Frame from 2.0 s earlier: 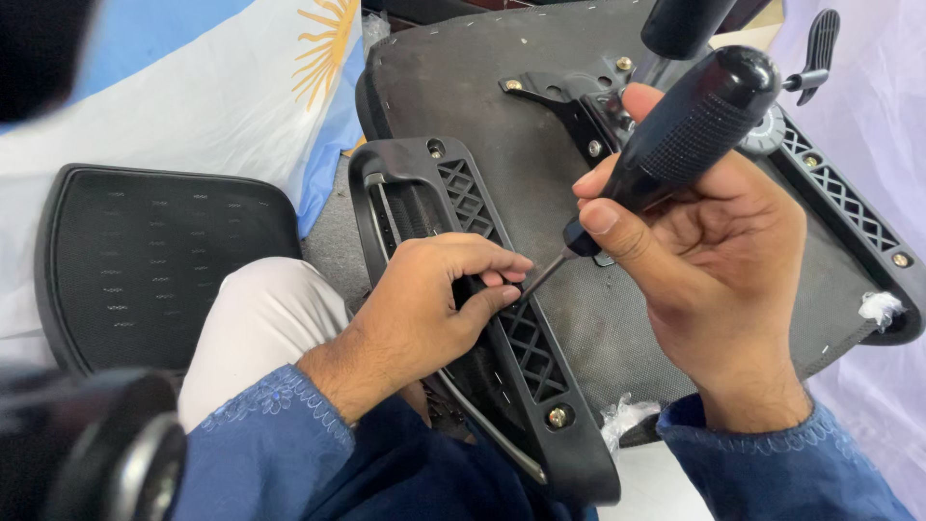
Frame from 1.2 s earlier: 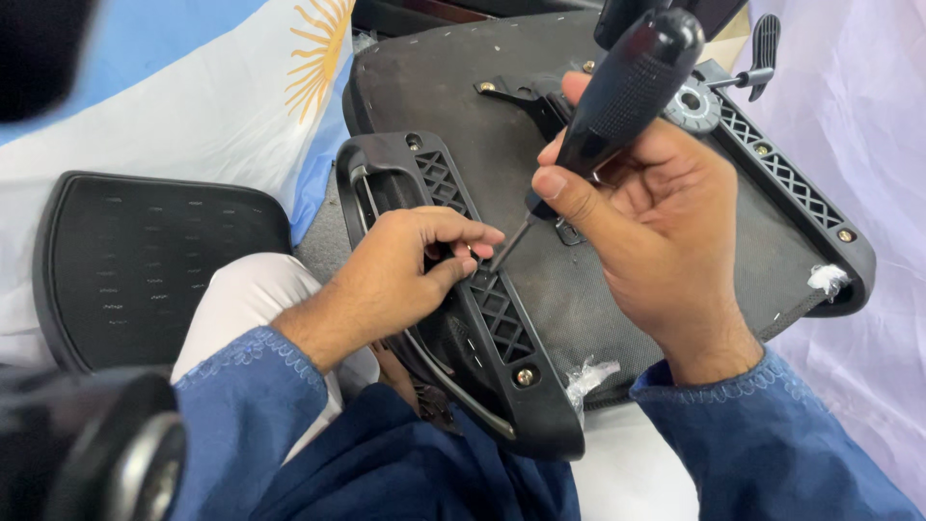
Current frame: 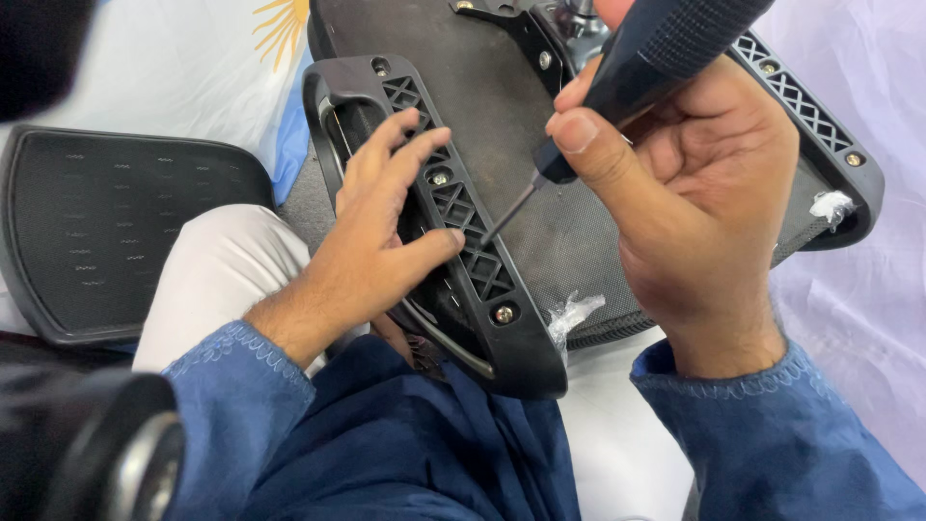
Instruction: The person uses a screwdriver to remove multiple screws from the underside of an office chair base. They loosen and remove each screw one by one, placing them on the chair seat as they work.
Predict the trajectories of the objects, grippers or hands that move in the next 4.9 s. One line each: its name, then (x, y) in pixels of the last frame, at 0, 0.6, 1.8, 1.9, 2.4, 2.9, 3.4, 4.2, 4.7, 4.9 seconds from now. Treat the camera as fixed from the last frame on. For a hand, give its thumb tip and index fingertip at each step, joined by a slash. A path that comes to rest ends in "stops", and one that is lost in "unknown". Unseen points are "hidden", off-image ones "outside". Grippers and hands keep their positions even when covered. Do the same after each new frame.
black-handled screwdriver: (622, 90) (575, 47) (536, 60) (537, 56) (538, 54) (533, 59) (536, 52) stops
brass-coloured screw: (440, 178) (440, 178) (440, 178) (440, 178) (440, 178) (464, 238) stops
left hand: (459, 246)/(449, 133) (509, 288)/(444, 177) (497, 203)/(522, 188) (490, 195)/(514, 184) (479, 169)/(504, 162) (489, 187)/(504, 183) (490, 191)/(488, 180) (487, 180)/(505, 190) stops
right hand: (565, 123)/(599, 24) (528, 91)/(556, 4) (513, 112)/(526, 32) (517, 109)/(531, 23) (509, 114)/(525, 3) (492, 117)/(505, 73) (489, 130)/(513, 49) (509, 148)/(511, 93) stops

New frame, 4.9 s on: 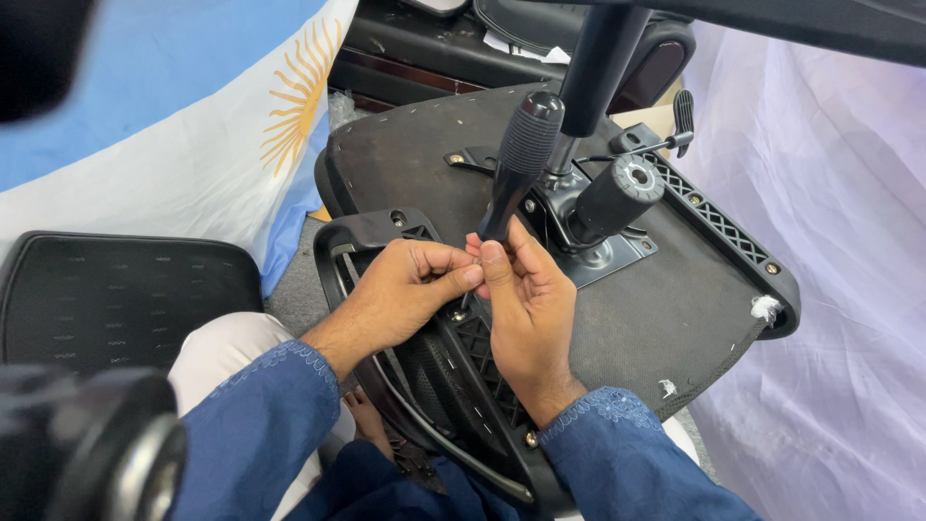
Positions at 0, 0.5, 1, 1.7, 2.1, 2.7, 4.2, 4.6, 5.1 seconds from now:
black-handled screwdriver: (514, 179) (511, 182) (491, 178) (507, 184) (512, 178) (490, 173) (491, 166) (504, 166) (511, 166)
left hand: (478, 272)/(492, 280) (474, 272)/(483, 267) (474, 278)/(473, 265) (477, 281)/(473, 268) (471, 268)/(486, 266) (469, 271)/(483, 261) (465, 272)/(466, 256) stops
right hand: (489, 251)/(493, 208) (470, 262)/(509, 228) (486, 250)/(481, 208) (473, 242)/(491, 208) (493, 238)/(486, 202) (464, 244)/(471, 203) (463, 248)/(484, 193) (455, 255)/(478, 200) (471, 241)/(488, 194)

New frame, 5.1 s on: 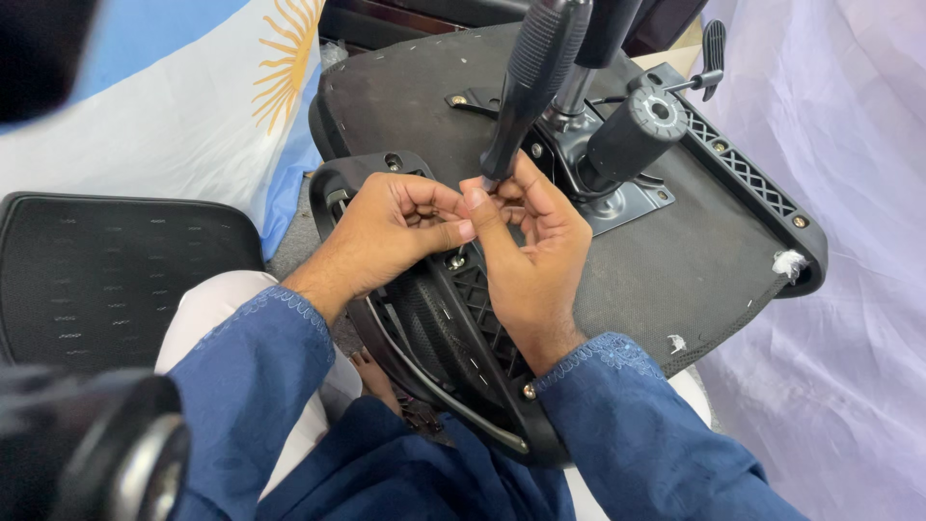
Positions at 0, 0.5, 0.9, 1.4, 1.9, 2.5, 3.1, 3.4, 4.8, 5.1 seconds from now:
black-handled screwdriver: (518, 110) (537, 141) (518, 126) (497, 107) (503, 109) (527, 104) (508, 100) (532, 144) (501, 103) (488, 101)
right hand: (474, 193)/(493, 141) (459, 201)/(491, 149) (471, 197)/(511, 136) (463, 199)/(485, 146) (457, 198)/(478, 147) (480, 190)/(479, 161) (468, 194)/(496, 134) (462, 205)/(509, 139) (457, 200)/(471, 156) (456, 200)/(467, 158)

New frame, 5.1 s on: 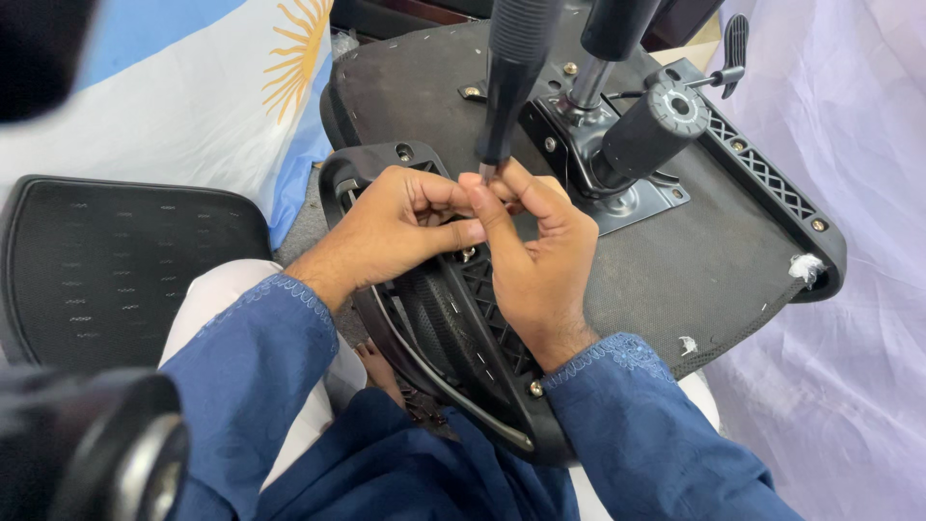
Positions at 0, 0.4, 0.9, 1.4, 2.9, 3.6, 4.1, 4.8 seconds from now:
black-handled screwdriver: (508, 95) (513, 98) (541, 100) (526, 94) (544, 97) (555, 102) (543, 99) (582, 96)
right hand: (473, 195)/(485, 152) (479, 197)/(489, 164) (475, 192)/(489, 153) (477, 198)/(489, 150) (494, 191)/(496, 153) (480, 192)/(496, 151) (488, 190)/(494, 144) (515, 181)/(529, 136)

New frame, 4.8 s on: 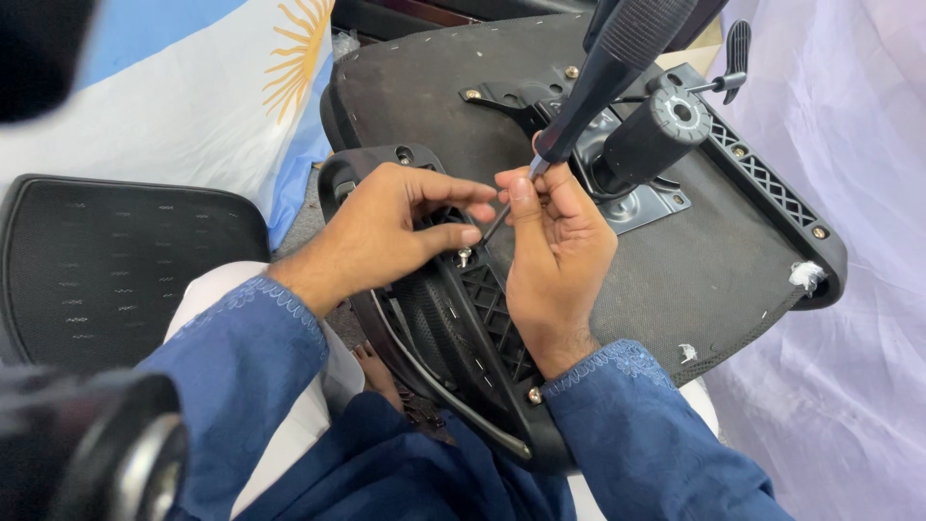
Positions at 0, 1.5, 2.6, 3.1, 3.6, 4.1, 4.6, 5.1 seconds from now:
black-handled screwdriver: (586, 98) (521, 140) (505, 189) (515, 149) (501, 160) (503, 169) (482, 155) (457, 93)
black office chair seat with armrests: (611, 214) (608, 207) (564, 193) (556, 181) (555, 188) (548, 177) (544, 198) (544, 198)
left hand: (478, 237)/(495, 196) (492, 214)/(489, 200) (471, 287)/(413, 171) (433, 275)/(455, 200) (426, 266)/(455, 194) (426, 272)/(453, 202) (476, 223)/(484, 209) (468, 162)/(476, 147)
right hand: (518, 183)/(533, 138) (528, 180)/(522, 153) (518, 219)/(506, 204) (538, 187)/(539, 157) (527, 199)/(528, 170) (529, 208)/(529, 177) (509, 197)/(507, 160) (489, 151)/(479, 132)

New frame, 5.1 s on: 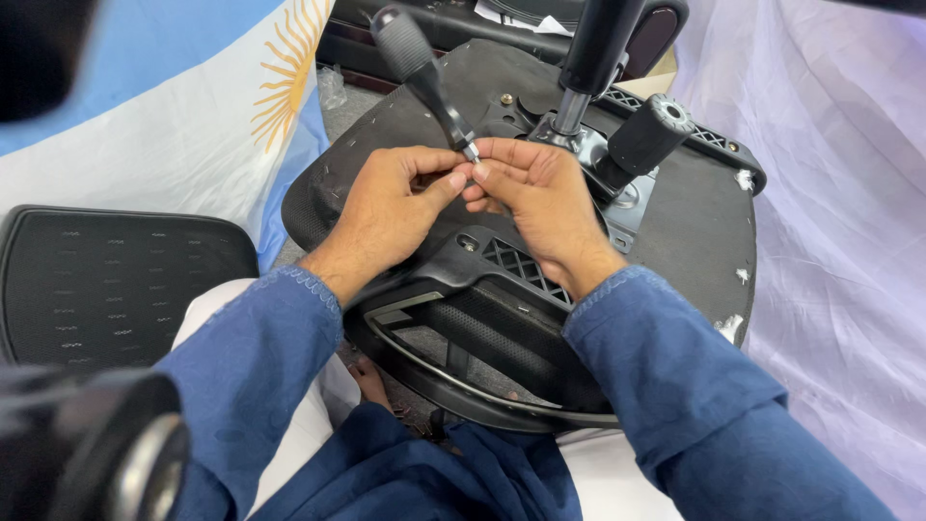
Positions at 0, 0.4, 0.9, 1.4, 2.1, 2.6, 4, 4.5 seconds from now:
black-handled screwdriver: (449, 119) (516, 116) (507, 111) (493, 126) (525, 127) (495, 127) (505, 122) (532, 131)
left hand: (462, 179)/(467, 165) (476, 240)/(472, 233) (476, 232)/(473, 227) (474, 243)/(474, 230) (475, 232)/(473, 230) (478, 240)/(464, 231) (478, 237)/(474, 228) (484, 243)/(475, 236)
right hand: (481, 168)/(470, 152) (505, 164)/(494, 149) (498, 170)/(481, 149) (485, 192)/(468, 170) (474, 200)/(480, 181) (472, 205)/(465, 193) (472, 198)/(474, 159) (473, 169)/(498, 143)

